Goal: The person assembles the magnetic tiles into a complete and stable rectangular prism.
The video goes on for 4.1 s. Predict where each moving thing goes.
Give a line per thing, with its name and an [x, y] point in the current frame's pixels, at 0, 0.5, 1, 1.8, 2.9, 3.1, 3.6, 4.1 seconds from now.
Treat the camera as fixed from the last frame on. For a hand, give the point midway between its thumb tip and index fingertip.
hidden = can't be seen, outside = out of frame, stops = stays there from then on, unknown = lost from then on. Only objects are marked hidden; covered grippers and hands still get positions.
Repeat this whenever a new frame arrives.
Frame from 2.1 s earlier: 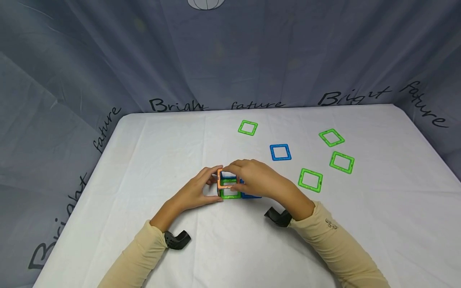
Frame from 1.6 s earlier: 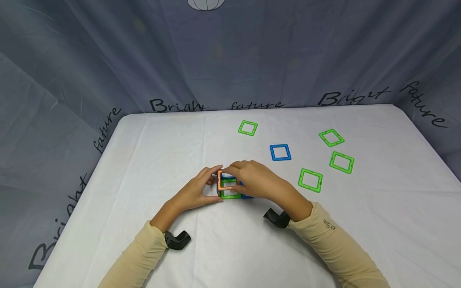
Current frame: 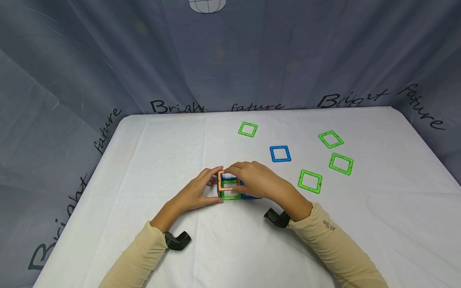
green square magnetic tile: [248, 130] [248, 130] [248, 130] [246, 130] [246, 138] [246, 142] [244, 154] [245, 162]
right hand: [234, 182] [234, 181] [246, 160] [255, 130] [254, 136] [253, 140] [249, 153] [251, 159]

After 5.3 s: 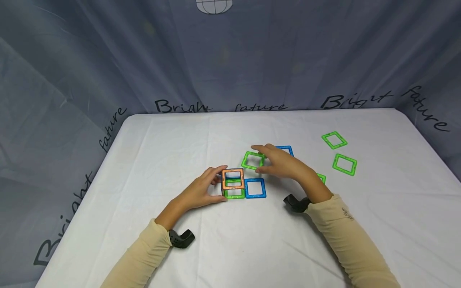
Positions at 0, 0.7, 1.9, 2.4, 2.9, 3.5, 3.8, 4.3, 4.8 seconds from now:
green square magnetic tile: [253, 161] [251, 165] [248, 171] [249, 170] [250, 166] [250, 168] [250, 168] [258, 167] [254, 182]
right hand: [259, 159] [258, 165] [255, 170] [259, 166] [260, 164] [261, 166] [262, 167] [270, 167] [264, 178]

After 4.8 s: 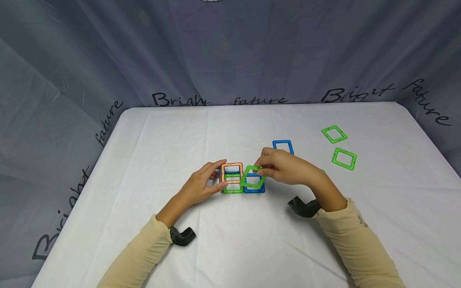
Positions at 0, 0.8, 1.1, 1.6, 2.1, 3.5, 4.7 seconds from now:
green square magnetic tile: [253, 178] [238, 193] [235, 192] stops
right hand: [263, 174] [245, 189] [243, 190] [241, 192] [240, 191] [249, 187] [248, 188]

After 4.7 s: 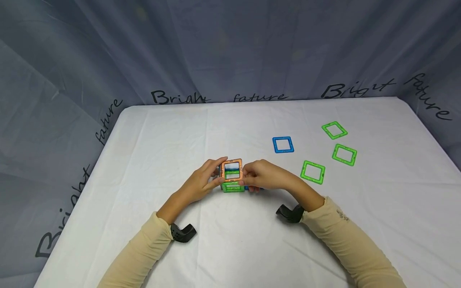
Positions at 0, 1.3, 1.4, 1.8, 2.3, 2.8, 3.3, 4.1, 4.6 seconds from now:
blue square magnetic tile: [283, 145] [283, 145] [283, 145] [283, 145] [283, 145] [283, 145] [283, 144] [281, 146] [272, 148]
right hand: [248, 185] [246, 175] [247, 175] [246, 177] [250, 177] [273, 144] [284, 143] [285, 146] [276, 148]

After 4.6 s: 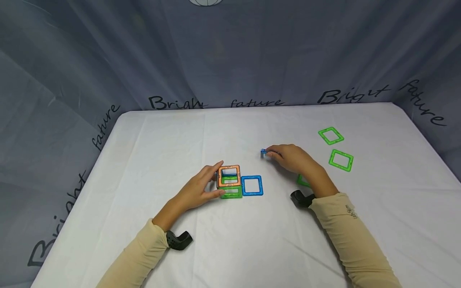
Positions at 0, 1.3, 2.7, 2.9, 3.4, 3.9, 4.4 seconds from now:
blue square magnetic tile: [269, 153] [252, 167] stops
right hand: [273, 153] [256, 167] [253, 168] [253, 167] [252, 166] [264, 160] [295, 165]

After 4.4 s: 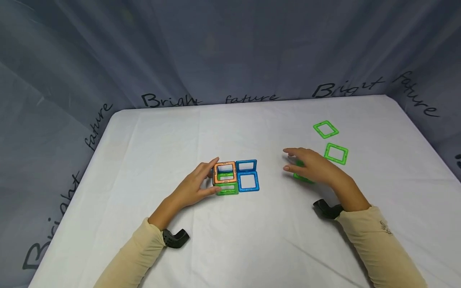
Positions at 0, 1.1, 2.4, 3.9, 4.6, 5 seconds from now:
green square magnetic tile: [304, 172] [304, 170] [253, 168] [246, 171] stops
right hand: [290, 160] [309, 173] [260, 170] [251, 173] stops

